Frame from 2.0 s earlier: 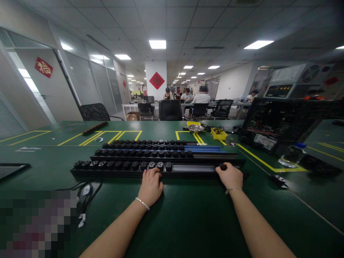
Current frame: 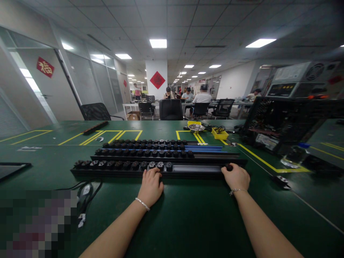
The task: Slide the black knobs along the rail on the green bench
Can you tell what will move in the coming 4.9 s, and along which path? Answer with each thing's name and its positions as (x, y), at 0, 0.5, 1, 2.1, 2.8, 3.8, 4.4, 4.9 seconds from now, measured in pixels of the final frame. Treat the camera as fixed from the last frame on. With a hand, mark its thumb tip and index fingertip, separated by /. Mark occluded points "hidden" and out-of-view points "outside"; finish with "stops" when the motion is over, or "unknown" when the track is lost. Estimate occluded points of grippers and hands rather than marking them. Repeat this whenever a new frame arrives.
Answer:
black knob: (230, 168) (230, 168) (232, 167) (235, 168) (236, 168) (239, 168) (241, 168) (242, 168)
right hand: (225, 167)/(229, 165) (226, 167)/(230, 166) (228, 167)/(232, 166) (231, 167)/(234, 166) (232, 167)/(235, 166) (235, 167)/(239, 166) (237, 167)/(241, 165) (239, 167)/(242, 165)

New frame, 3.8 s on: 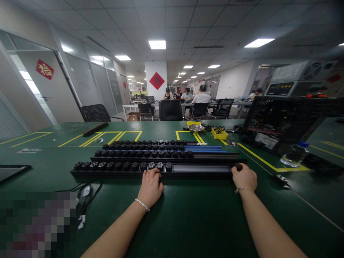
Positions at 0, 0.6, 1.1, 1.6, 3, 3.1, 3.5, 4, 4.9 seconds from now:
black knob: (239, 168) (241, 167) (242, 168) (244, 168) (250, 169) (252, 169) (261, 171) (268, 177) hidden
black knob with metal slider: (281, 181) (281, 181) (281, 181) (281, 181) (281, 181) (281, 181) (281, 181) (281, 181) (260, 165)
right hand: (235, 166)/(238, 165) (237, 166)/(241, 165) (238, 167)/(242, 164) (239, 167)/(244, 165) (244, 167)/(249, 167) (245, 167)/(251, 167) (254, 168)/(261, 170) (260, 174)/(266, 176) (258, 165)/(264, 166)

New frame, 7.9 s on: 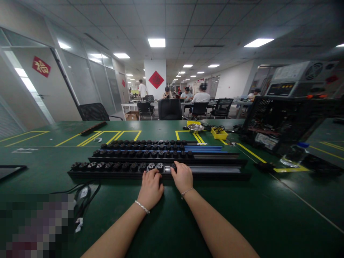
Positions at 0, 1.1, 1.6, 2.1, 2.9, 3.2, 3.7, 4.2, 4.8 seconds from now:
black knob: (174, 167) (175, 167) (176, 167) (178, 167) (180, 167) (182, 167) (184, 166) (186, 167) (186, 167)
right hand: (173, 168)/(174, 163) (175, 167)/(175, 162) (175, 167)/(176, 163) (177, 167)/(178, 163) (179, 167)/(182, 167) (180, 167)/(183, 167) (182, 167)/(184, 167) stops

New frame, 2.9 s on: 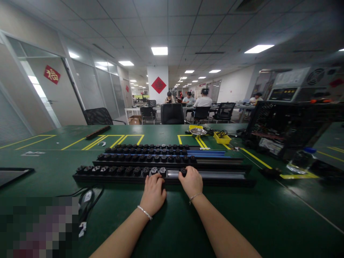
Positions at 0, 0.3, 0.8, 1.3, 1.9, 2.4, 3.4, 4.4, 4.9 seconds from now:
black knob: (183, 172) (185, 172) (187, 171) (189, 172) (189, 172) (191, 172) (194, 172) stops
right hand: (182, 172)/(185, 172) (183, 172)/(186, 172) (185, 172)/(187, 172) (186, 172)/(189, 172) (187, 172)/(189, 172) (189, 172)/(191, 168) (192, 172)/(194, 172) stops

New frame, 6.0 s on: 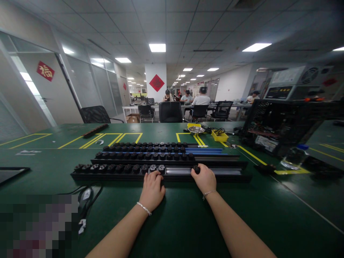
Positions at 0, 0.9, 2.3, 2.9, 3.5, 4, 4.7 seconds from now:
black knob: (197, 170) (200, 169) (204, 169) (206, 169) (208, 169) (209, 169) (211, 168)
right hand: (194, 169)/(196, 168) (197, 169)/(199, 168) (202, 169)/(204, 171) (203, 169)/(206, 172) (205, 168)/(207, 171) (206, 169)/(209, 172) (207, 168)/(210, 171)

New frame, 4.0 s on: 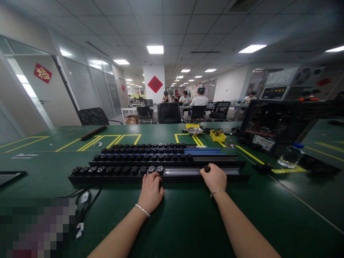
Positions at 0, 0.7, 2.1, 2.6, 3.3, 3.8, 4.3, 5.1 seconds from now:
black knob: (207, 169) (209, 169) (211, 170) (214, 169) (215, 169) (217, 170) (219, 169) (221, 169)
right hand: (204, 169)/(207, 172) (205, 168)/(208, 171) (209, 169)/(210, 171) (211, 169)/(213, 170) (212, 169)/(213, 170) (213, 169)/(215, 169) (215, 169)/(218, 170) (217, 168)/(220, 170)

